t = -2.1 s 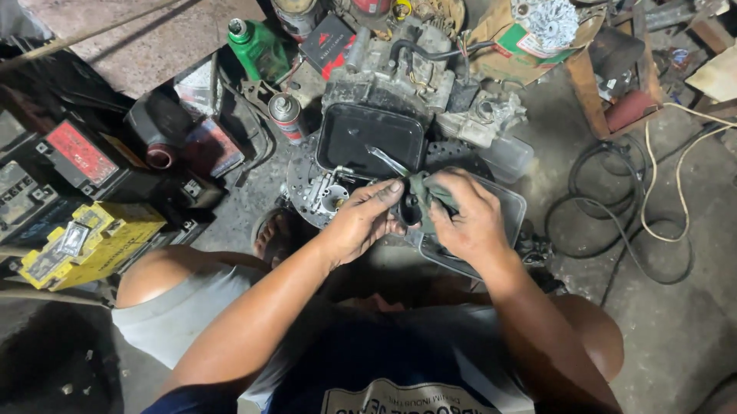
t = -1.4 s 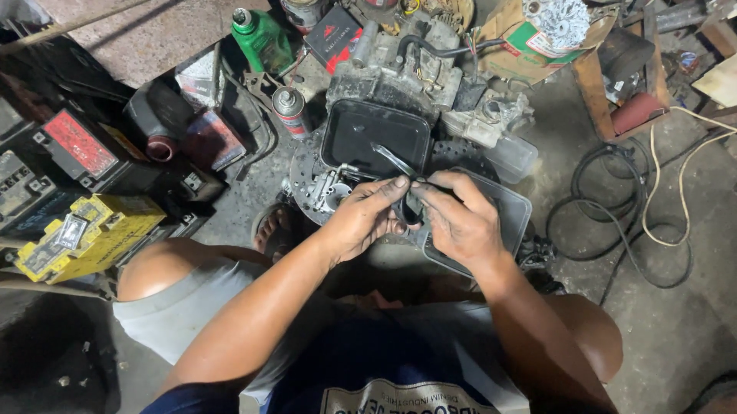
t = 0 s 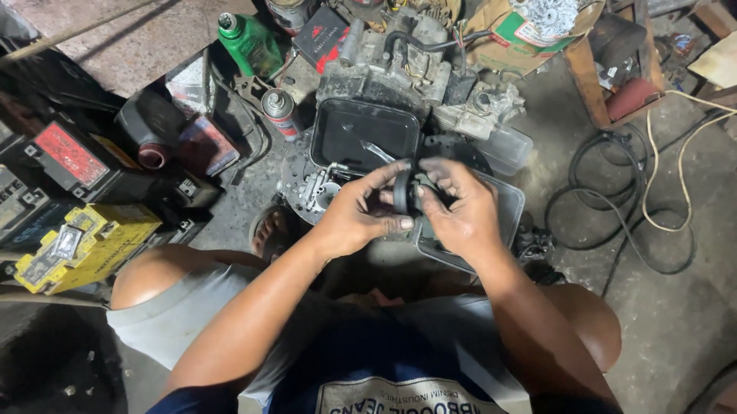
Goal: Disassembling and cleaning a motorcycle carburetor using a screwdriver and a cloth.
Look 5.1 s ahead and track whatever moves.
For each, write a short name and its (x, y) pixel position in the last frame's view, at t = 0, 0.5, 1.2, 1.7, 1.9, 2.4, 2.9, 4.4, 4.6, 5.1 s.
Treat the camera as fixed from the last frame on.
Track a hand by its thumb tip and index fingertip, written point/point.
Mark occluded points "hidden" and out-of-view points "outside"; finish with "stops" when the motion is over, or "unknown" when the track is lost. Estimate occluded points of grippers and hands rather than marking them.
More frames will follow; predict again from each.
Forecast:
round black carburetor cap: (403, 191) (401, 198) (408, 188) (402, 183) (400, 191) (405, 190) (404, 195) (411, 212) (406, 190) (412, 207)
green cloth: (428, 190) (426, 200) (430, 197) (431, 192) (423, 196) (429, 200) (430, 206) (450, 224) (469, 209) (464, 202)
left hand: (411, 230)/(405, 169) (411, 227)/(406, 166) (408, 211)/(410, 154) (389, 193)/(399, 149) (394, 194)/(409, 158) (408, 222)/(408, 162) (409, 222)/(407, 163) (420, 237)/(424, 185) (409, 225)/(408, 161) (392, 223)/(420, 164)
right hand: (422, 188)/(425, 165) (420, 190)/(410, 182) (412, 213)/(415, 178) (421, 198)/(424, 170) (417, 203)/(415, 181) (423, 210)/(415, 190) (413, 214)/(417, 201) (467, 223)/(455, 211) (491, 194)/(482, 182) (472, 182)/(470, 182)

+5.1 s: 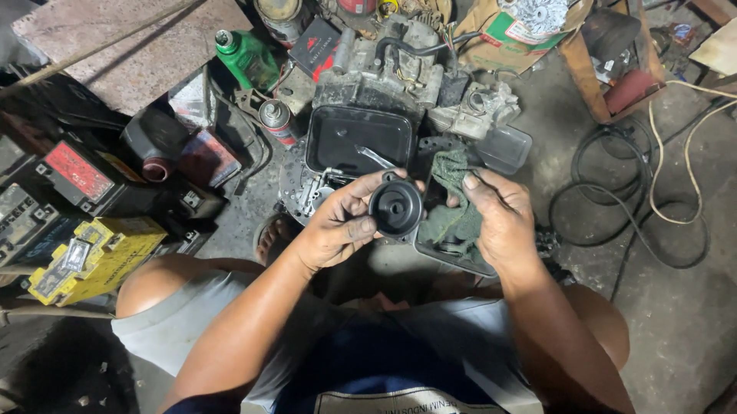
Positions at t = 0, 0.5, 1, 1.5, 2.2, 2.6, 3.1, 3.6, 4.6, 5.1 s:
round black carburetor cap: (396, 208) (405, 210) (375, 202) (370, 208) (398, 212) (399, 213) (394, 192) (397, 192) (397, 208) (390, 215)
green cloth: (451, 201) (441, 195) (389, 219) (393, 215) (426, 192) (431, 203) (416, 210) (404, 200) (409, 213) (402, 215)
left hand: (377, 225)/(404, 166) (414, 240)/(403, 186) (394, 229)/(372, 166) (385, 227)/(377, 169) (405, 238)/(398, 183) (405, 241)/(390, 173) (395, 221)/(375, 171) (408, 233)/(393, 179) (412, 243)/(394, 192) (415, 251)/(394, 204)
right hand: (458, 180)/(456, 181) (445, 181)/(445, 164) (401, 219)/(393, 203) (407, 210)/(398, 200) (437, 168)/(426, 172) (442, 172)/(424, 166) (420, 188)/(413, 183) (401, 207)/(401, 167) (419, 206)/(402, 189) (403, 212)/(399, 201)

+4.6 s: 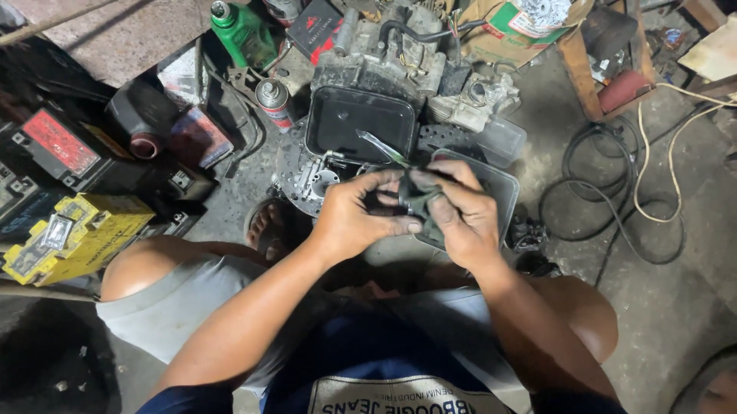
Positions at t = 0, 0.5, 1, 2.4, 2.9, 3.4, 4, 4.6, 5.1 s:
round black carburetor cap: (407, 195) (399, 202) (426, 207) (416, 208) (416, 193) (407, 190) (391, 201) (381, 206) (396, 207)
green cloth: (423, 200) (413, 202) (449, 180) (425, 195) (429, 194) (422, 186) (416, 189) (398, 191) (410, 191)
left hand: (421, 231)/(403, 179) (423, 240)/(403, 191) (435, 246)/(418, 185) (421, 234)/(409, 181) (421, 211)/(414, 166) (410, 229)/(399, 173) (406, 243)/(395, 168) (403, 233)/(394, 173) (406, 233)/(404, 178)
right hand: (434, 193)/(416, 176) (414, 199)/(410, 187) (471, 153)/(461, 144) (421, 187)/(426, 184) (439, 176)/(431, 160) (413, 212)/(422, 162) (407, 212)/(410, 191) (399, 214)/(393, 196) (403, 197)/(405, 170)

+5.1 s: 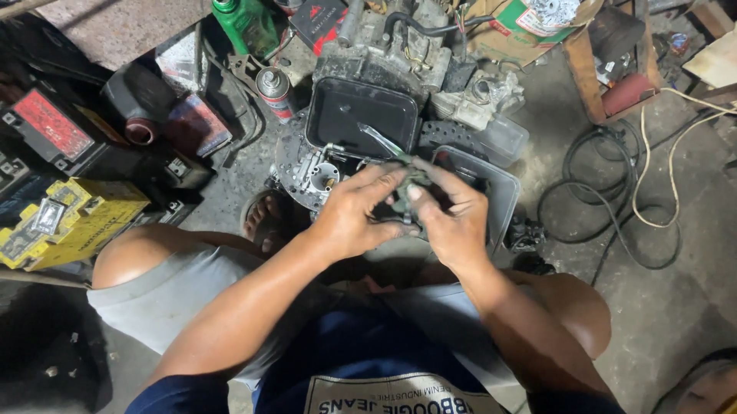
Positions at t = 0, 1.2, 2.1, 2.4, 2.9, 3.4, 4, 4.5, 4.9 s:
round black carburetor cap: (401, 202) hidden (419, 194) (410, 197) (451, 247) (427, 195) (419, 185) (413, 187) (408, 189)
green cloth: (415, 187) (416, 185) (441, 176) (455, 179) (479, 166) (450, 155) (471, 164) (423, 203) (427, 206)
left hand: (409, 229)/(410, 173) (413, 227)/(405, 163) (421, 232)/(410, 161) (412, 231)/(405, 164) (441, 281)/(458, 215) (416, 237)/(433, 160) (415, 220)/(421, 160) (413, 218)/(406, 159) (416, 227)/(409, 154)
right hand: (407, 193)/(411, 165) (408, 206)/(415, 170) (465, 157)/(463, 157) (502, 145)/(494, 144) (531, 135)/(512, 131) (485, 161)/(479, 132) (488, 173)/(499, 155) (432, 215)/(437, 199) (420, 214)/(446, 164)

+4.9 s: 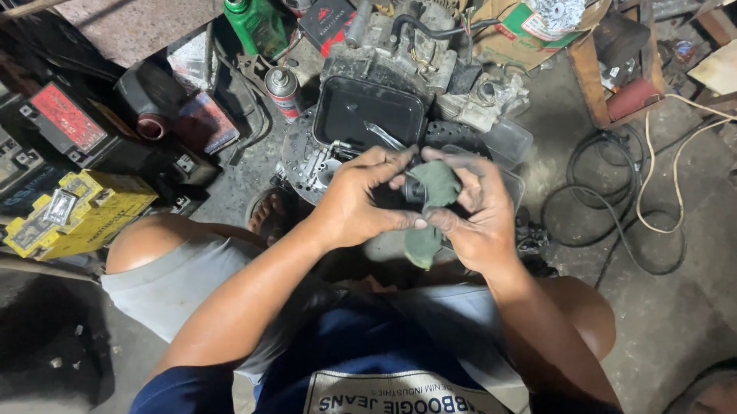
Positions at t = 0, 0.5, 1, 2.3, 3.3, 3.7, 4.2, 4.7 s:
round black carburetor cap: (413, 189) (416, 196) (425, 203) (399, 160) (318, 117) (333, 123) (360, 148) (386, 188)
green cloth: (432, 205) (434, 214) (433, 223) (530, 181) (484, 198) (500, 186) stops
left hand: (421, 226)/(414, 154) (422, 224)/(428, 153) (422, 214)/(432, 173) (404, 201)/(385, 124) (343, 153)/(284, 85) (351, 160)/(302, 92) (370, 184)/(339, 118) (385, 219)/(388, 151)
right hand: (425, 212)/(451, 164) (434, 190)/(446, 155) (442, 173)/(441, 151) (528, 173)/(555, 140) (493, 192)/(503, 166) (451, 211)/(463, 205) (468, 233)/(465, 222) (465, 241)/(460, 231)

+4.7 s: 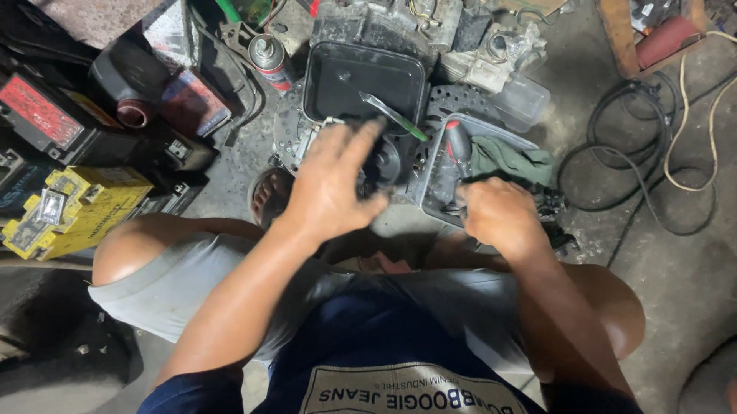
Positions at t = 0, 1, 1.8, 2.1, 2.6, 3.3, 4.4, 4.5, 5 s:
round black carburetor cap: (380, 164) (433, 172) hidden hidden (431, 199) (431, 199) (431, 199) (431, 199) hidden
green cloth: (508, 160) (508, 160) (508, 160) (508, 160) (508, 160) (508, 160) (460, 180) (443, 172) (442, 178)
black carburetor slide with rubber diaphragm: (458, 205) (461, 201) (495, 168) (499, 155) (484, 160) (441, 176) (404, 159) stops
left hand: (381, 197)/(379, 123) (425, 201)/(437, 146) (441, 214)/(456, 180) (453, 215)/(462, 178) (438, 163)/(445, 135) (431, 187)/(428, 167) (415, 176)/(406, 164) (409, 181)/(404, 166) (411, 181)/(407, 171)
right hand: (469, 216)/(464, 204) (474, 218)/(473, 207) (535, 174)/(528, 166) (537, 144)/(538, 138) (522, 137)/(520, 136) (525, 130)/(513, 128) (459, 168)/(456, 159) (428, 183)/(429, 165) (425, 181)/(435, 152)

